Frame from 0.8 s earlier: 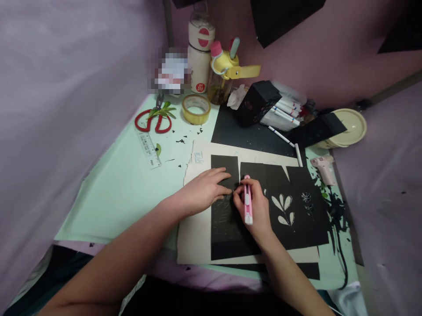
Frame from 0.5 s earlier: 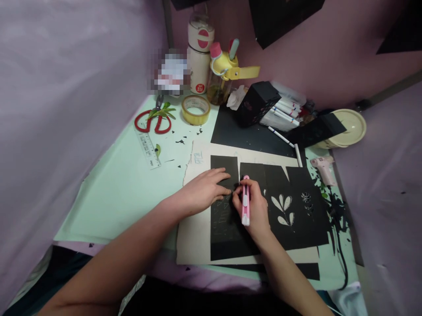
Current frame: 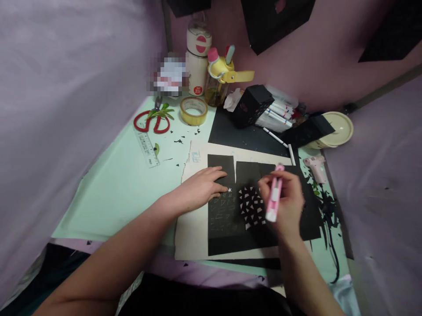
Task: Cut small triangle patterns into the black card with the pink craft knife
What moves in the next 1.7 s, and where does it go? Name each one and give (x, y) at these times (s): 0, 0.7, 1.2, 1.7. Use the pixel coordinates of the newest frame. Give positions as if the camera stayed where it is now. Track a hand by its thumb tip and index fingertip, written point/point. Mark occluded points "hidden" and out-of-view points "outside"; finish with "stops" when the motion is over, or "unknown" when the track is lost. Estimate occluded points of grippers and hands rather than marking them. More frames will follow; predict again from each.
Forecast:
pink craft knife: (275, 194) (270, 204) (267, 205) (267, 206)
left hand: (218, 193)/(227, 191) (225, 193)/(228, 192) (232, 190)/(229, 191) (231, 183)/(230, 187)
right hand: (260, 181)/(270, 175) (253, 192)/(247, 187) (249, 193)/(243, 189) (250, 195)/(248, 192)

